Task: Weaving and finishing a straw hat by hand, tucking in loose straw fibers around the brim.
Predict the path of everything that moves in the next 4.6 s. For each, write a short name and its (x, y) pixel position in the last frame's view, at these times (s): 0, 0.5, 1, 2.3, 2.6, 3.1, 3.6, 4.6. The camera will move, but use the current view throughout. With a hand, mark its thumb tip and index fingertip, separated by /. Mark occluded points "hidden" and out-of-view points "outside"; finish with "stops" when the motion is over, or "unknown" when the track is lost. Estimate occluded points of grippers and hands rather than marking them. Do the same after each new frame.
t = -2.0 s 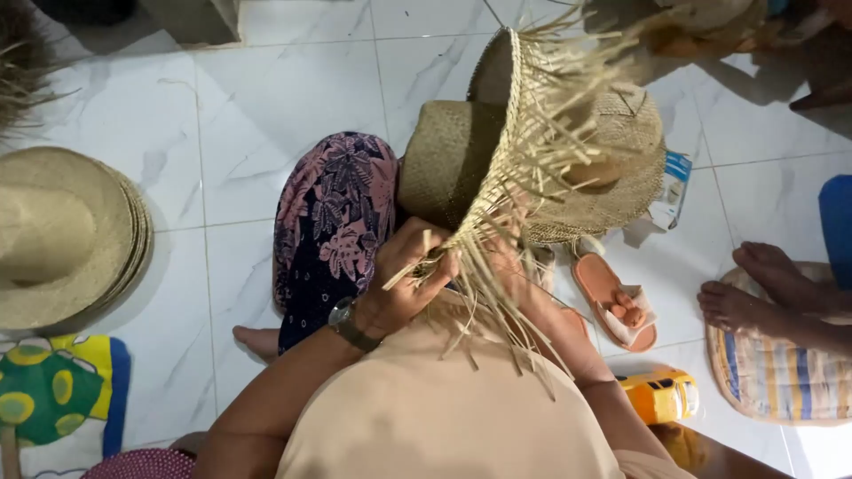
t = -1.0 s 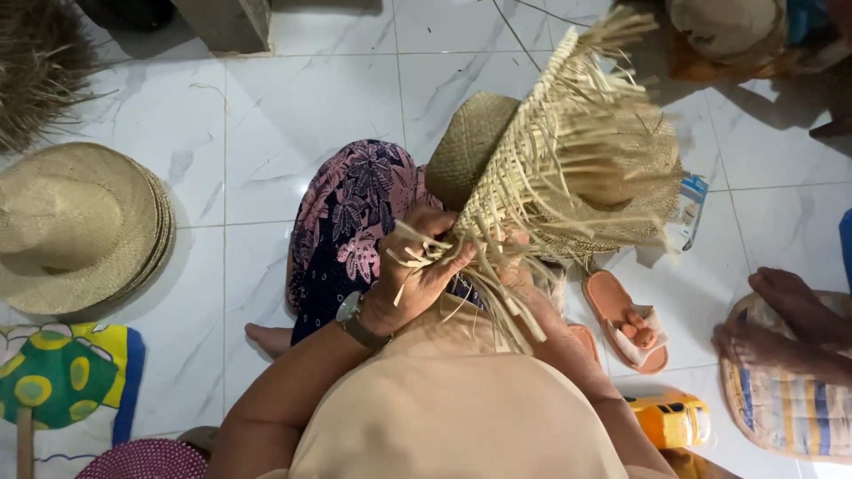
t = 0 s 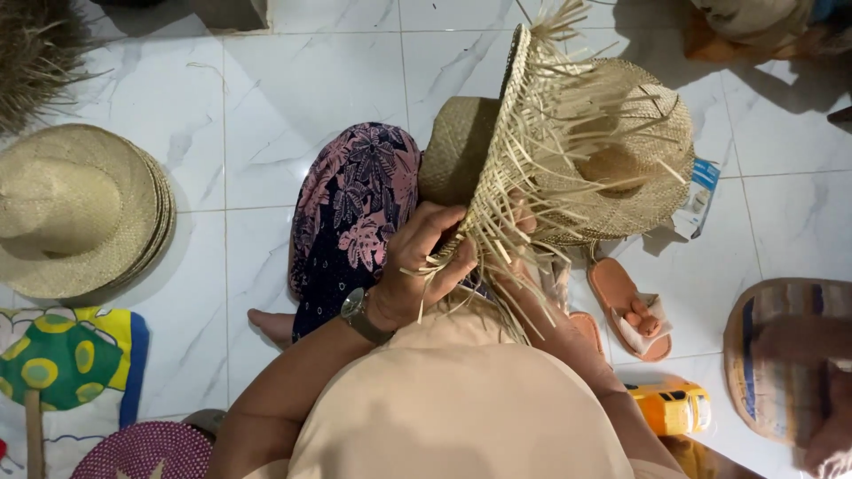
left hand: (470, 243)/(467, 213) (466, 234)/(451, 203) (460, 243)/(436, 209) (453, 227)/(433, 202) (453, 227)/(432, 202) (458, 235)/(433, 201) (458, 215)/(462, 223) (453, 214)/(456, 221)
right hand: (515, 212)/(523, 188) (513, 230)/(514, 206) (481, 252)/(482, 229) (474, 273)/(458, 242) (477, 255)/(475, 218) (498, 229)/(539, 204) (485, 234)/(489, 216) (476, 234)/(477, 233)

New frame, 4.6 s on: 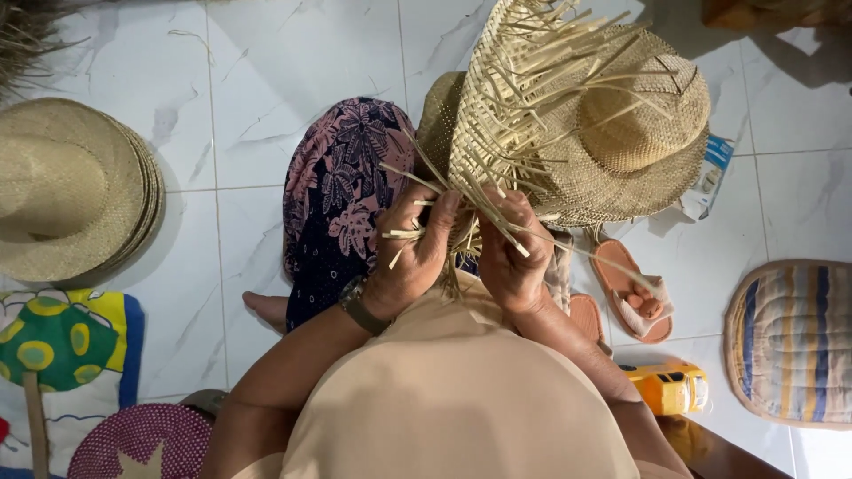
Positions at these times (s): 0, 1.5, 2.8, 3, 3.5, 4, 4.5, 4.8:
straw hat with frayed brim: (490, 122) (466, 111) (442, 122) (436, 120) (440, 118) (448, 112) (537, 89) (497, 120)
left hand: (451, 195)/(454, 202) (422, 173)/(431, 208) (410, 188)/(432, 211) (408, 189)/(431, 200) (411, 192)/(422, 209) (417, 180)/(428, 187) (480, 212)/(485, 195) (431, 195)/(440, 214)
right hand: (477, 214)/(478, 214) (453, 204)/(444, 196) (460, 202)/(448, 202) (454, 203)/(443, 204) (440, 203)/(438, 196) (456, 164)/(452, 161) (539, 239)/(532, 198) (466, 211)/(470, 210)

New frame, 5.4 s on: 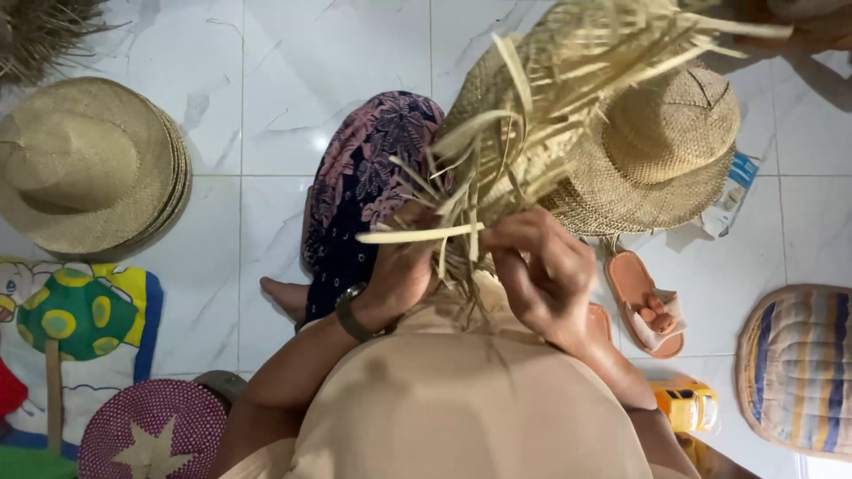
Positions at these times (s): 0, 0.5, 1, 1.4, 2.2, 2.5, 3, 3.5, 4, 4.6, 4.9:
straw hat with frayed brim: (532, 104) (471, 115) (377, 159) (367, 151) (376, 152) (381, 156) (372, 155) stops
left hand: (439, 227)/(450, 238) (561, 315)/(559, 312) (460, 197)/(464, 218) (445, 188)/(448, 216) (457, 196)/(463, 221) (496, 264)/(448, 195) (449, 226)/(438, 198) (433, 207)/(436, 209) (428, 213)/(423, 209) (454, 220)/(437, 214) (450, 202)/(447, 204)
right hand: (491, 242)/(490, 243) (545, 257)/(537, 250) (490, 221)/(496, 222) (466, 213)/(472, 209) (481, 210)/(479, 202) (480, 209)/(477, 212) (447, 224)/(457, 211) (445, 222)/(451, 222) (436, 228)/(437, 227) (446, 225)/(452, 221) (458, 212)/(461, 206)

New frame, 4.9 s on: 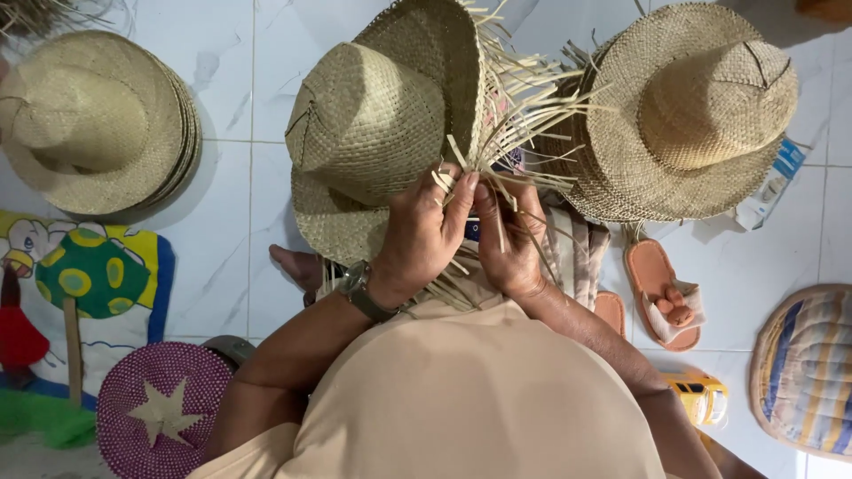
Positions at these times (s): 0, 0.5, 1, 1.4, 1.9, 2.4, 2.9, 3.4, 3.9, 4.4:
left hand: (473, 180)/(470, 182) (469, 180)/(471, 193) (475, 182)/(463, 176) (468, 168)/(464, 202) (479, 180)/(470, 203) (474, 175)/(467, 206) (478, 177)/(467, 208) (485, 186)/(477, 205) (447, 204)/(440, 175) (448, 166)/(447, 191)
right hand: (481, 192)/(484, 185) (479, 193)/(473, 182) (473, 200)/(473, 198) (475, 192)/(473, 195) (484, 183)/(483, 175) (485, 196)/(491, 192) (486, 185)/(488, 183) (492, 173)/(492, 167) (462, 213)/(453, 201) (461, 205)/(458, 203)

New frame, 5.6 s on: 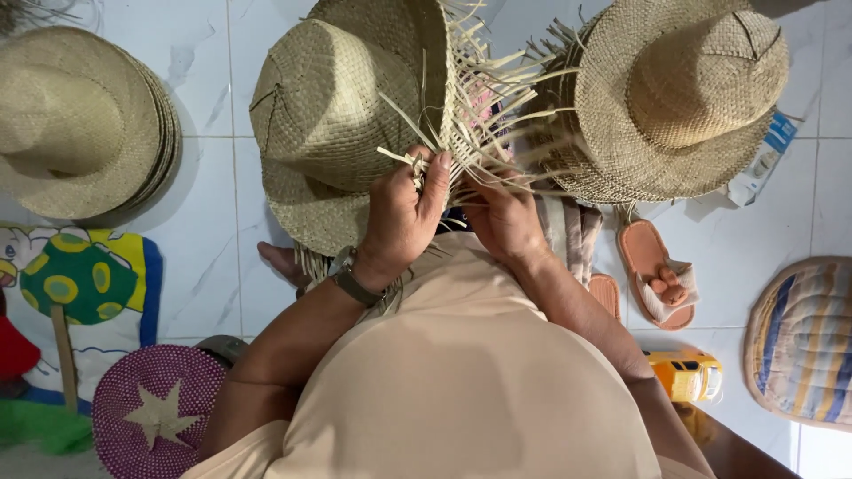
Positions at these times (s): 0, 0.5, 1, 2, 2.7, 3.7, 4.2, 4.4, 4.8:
left hand: (446, 158)/(447, 175) (445, 158)/(445, 180) (454, 166)/(454, 185) (449, 139)/(443, 156) (447, 154)/(451, 149) (449, 159)/(458, 161) (454, 160)/(462, 156) (456, 162)/(462, 162) (454, 184)/(437, 163)
right hand: (475, 174)/(473, 169) (460, 180)/(462, 180) (471, 172)/(458, 150) (454, 173)/(453, 167) (470, 176)/(470, 173) (475, 175)/(484, 162) (468, 157)/(472, 155) (471, 153)/(475, 147) (461, 182)/(459, 171)

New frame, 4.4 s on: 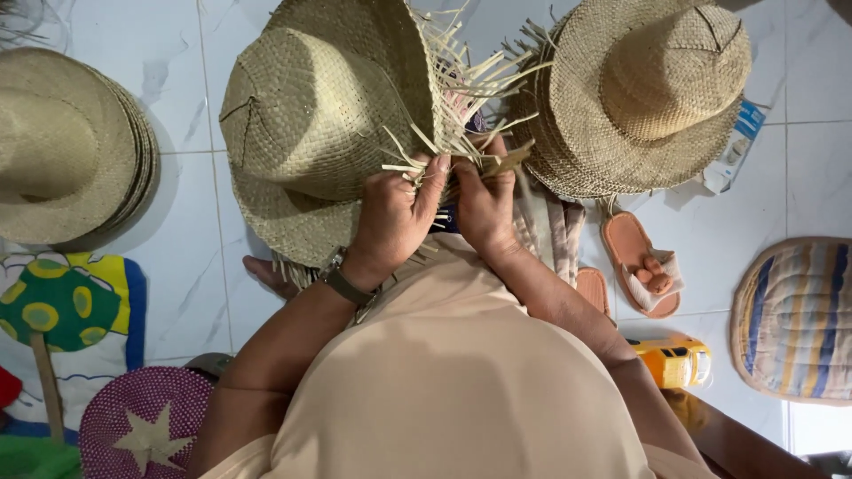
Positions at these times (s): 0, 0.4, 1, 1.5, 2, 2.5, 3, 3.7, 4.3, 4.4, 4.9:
straw hat with frayed brim: (333, 122) (350, 123) (355, 107) (348, 105) (338, 111) (339, 111) (338, 109) (337, 105) (350, 105) stops
left hand: (441, 163)/(448, 163) (440, 185)/(422, 165) (427, 153)/(420, 171) (441, 148)/(427, 179) (427, 147)/(410, 201) (428, 141)/(411, 195) (426, 147)/(416, 197) (427, 146)/(422, 191) (436, 156)/(426, 179) (440, 164)/(423, 162) (440, 113)/(420, 119)
right hand: (457, 154)/(461, 147) (449, 183)/(446, 173) (448, 200)/(432, 185) (450, 185)/(453, 187) (456, 188)/(447, 176) (450, 175)/(454, 170) (462, 151)/(467, 148) (447, 165)/(448, 162) (474, 163)/(472, 149) (476, 166)/(469, 150) (464, 160)/(453, 166)

